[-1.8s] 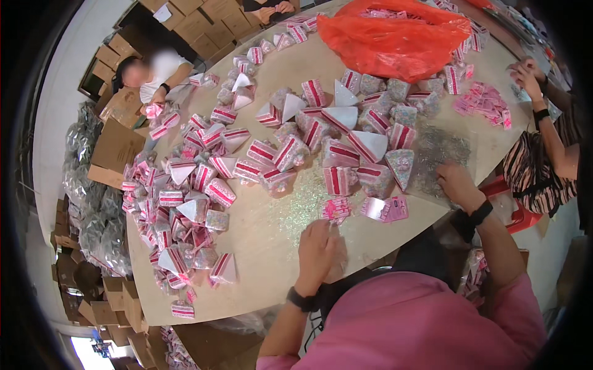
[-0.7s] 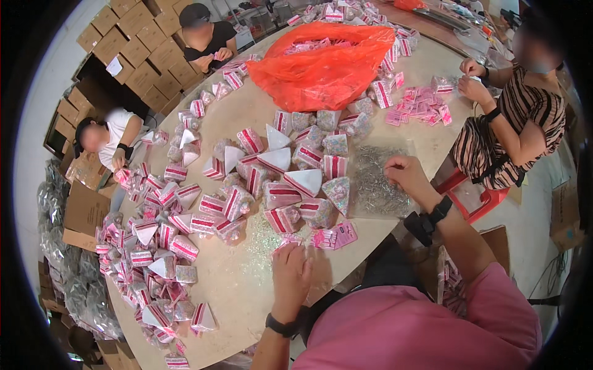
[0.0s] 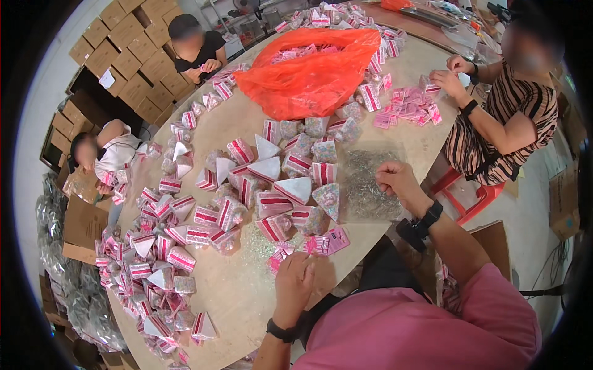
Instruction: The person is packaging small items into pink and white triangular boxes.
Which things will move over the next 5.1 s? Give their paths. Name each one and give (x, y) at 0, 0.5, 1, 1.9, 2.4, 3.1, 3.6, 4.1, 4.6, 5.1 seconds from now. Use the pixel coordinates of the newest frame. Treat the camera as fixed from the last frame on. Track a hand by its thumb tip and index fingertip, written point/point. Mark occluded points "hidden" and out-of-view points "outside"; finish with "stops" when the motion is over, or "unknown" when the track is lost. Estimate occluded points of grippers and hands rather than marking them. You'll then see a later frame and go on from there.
pink paper hang tag: hidden hidden hidden hidden hidden (283, 256) (264, 271) (267, 278) (298, 292) (298, 303)
small metal chain: (378, 182) (361, 185) (369, 181) (364, 180) hidden hidden (315, 246) (289, 266) (287, 277) (285, 287)
left hand: (313, 266)/(310, 256) (351, 187)/(352, 187) (363, 176)/(364, 180) (357, 175)/(359, 178) (349, 179)/(352, 182) (287, 263)/(278, 251) (262, 275)/(260, 260) (275, 288)/(263, 263) (286, 294)/(261, 280) (287, 295)/(280, 294)
right hand: (377, 175)/(377, 176) (370, 179)/(369, 180) (374, 176)/(374, 178) (370, 172)/(368, 176) (373, 172)/(373, 165) (351, 202)/(351, 202) (318, 243)/(318, 242) (295, 265)/(295, 263) (292, 262)/(290, 261) (282, 281)/(285, 278)

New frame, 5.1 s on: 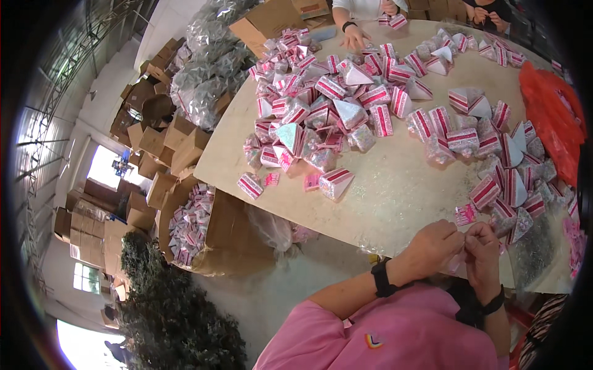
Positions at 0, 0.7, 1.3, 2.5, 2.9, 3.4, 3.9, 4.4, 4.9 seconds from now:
pink and white triangular box: (485, 192) (485, 192) (485, 192) (482, 190) (492, 195) (471, 179) (460, 212) (466, 207) (465, 207)
pink paper hang tag: (455, 263) (468, 280) hidden hidden hidden (481, 283) hidden hidden hidden
small metal chain: (464, 242) (453, 250) hidden hidden hidden hidden hidden hidden hidden
left hand: (457, 249)/(459, 242) (444, 257)/(451, 241) (452, 255)/(447, 261) (480, 203)/(473, 176) (488, 209)/(482, 173) (459, 177)/(470, 176) (432, 206)/(455, 202) (461, 229)/(452, 195) (463, 233)/(449, 191)
right hand: (469, 236)/(469, 236) (458, 254)/(459, 258) (455, 263)/(457, 257) (481, 265)/(480, 261) (475, 251)/(475, 244) (486, 250)/(482, 248) (481, 238)/(476, 231) (477, 236)/(478, 225) (475, 236)/(475, 227)

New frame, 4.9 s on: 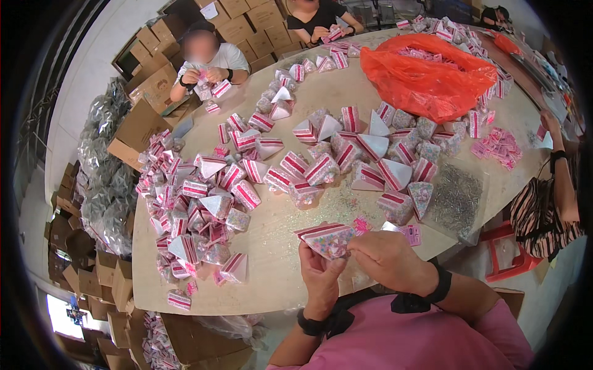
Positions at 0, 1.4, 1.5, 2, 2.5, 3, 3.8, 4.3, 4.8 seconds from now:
pink and white triangular box: (328, 240) (331, 241) (332, 241) (336, 246) (251, 225) hidden hidden hidden hidden
pink and white triangular box: (305, 192) (305, 192) (305, 192) (305, 192) (305, 192) (305, 192) (328, 196) (322, 209) (320, 220)
pink and white triangular box: (322, 170) (322, 170) (322, 170) (322, 170) (322, 170) (322, 170) (327, 170) (333, 181) (333, 181)
pink and white triangular box: (279, 180) (279, 180) (279, 180) (279, 180) (279, 180) (279, 180) (307, 173) stops
pink and white triangular box: (295, 165) (295, 165) (295, 165) (295, 165) (295, 165) (295, 165) (310, 155) stops
pink paper hang tag: hidden hidden hidden (382, 268) (265, 219) hidden hidden hidden hidden
left hand: (345, 258)/(317, 230) (352, 251)/(320, 232) (353, 251)/(322, 233) (353, 259)/(325, 235) (236, 235)/(247, 225) (286, 207)/(268, 197) (324, 189)/(296, 172) (323, 219)/(308, 202) (296, 221)/(316, 216)
right hand: (356, 255)/(351, 248) (359, 252)/(365, 250) (360, 253)/(366, 249) (358, 253)/(349, 230) (393, 243)/(388, 232) (453, 219)/(454, 215) (453, 208)/(453, 203) (455, 206)/(454, 205) (456, 198)/(453, 194)

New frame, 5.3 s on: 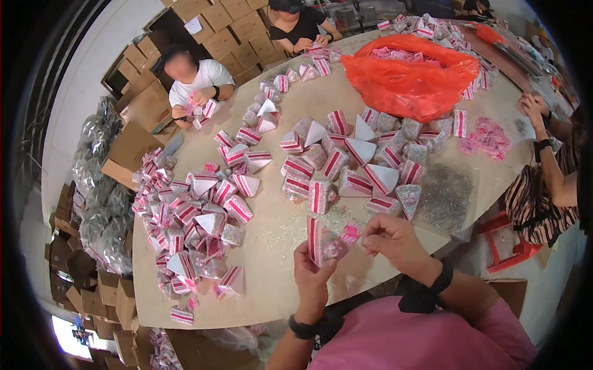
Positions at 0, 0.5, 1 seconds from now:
pink and white triangular box: (323, 242) (315, 225) (334, 207)
left hand: (333, 257)/(316, 240) (322, 235)/(300, 227) (353, 244)/(345, 225)
right hand: (365, 239)/(366, 239) (382, 232)/(384, 230) (386, 234)/(387, 235)

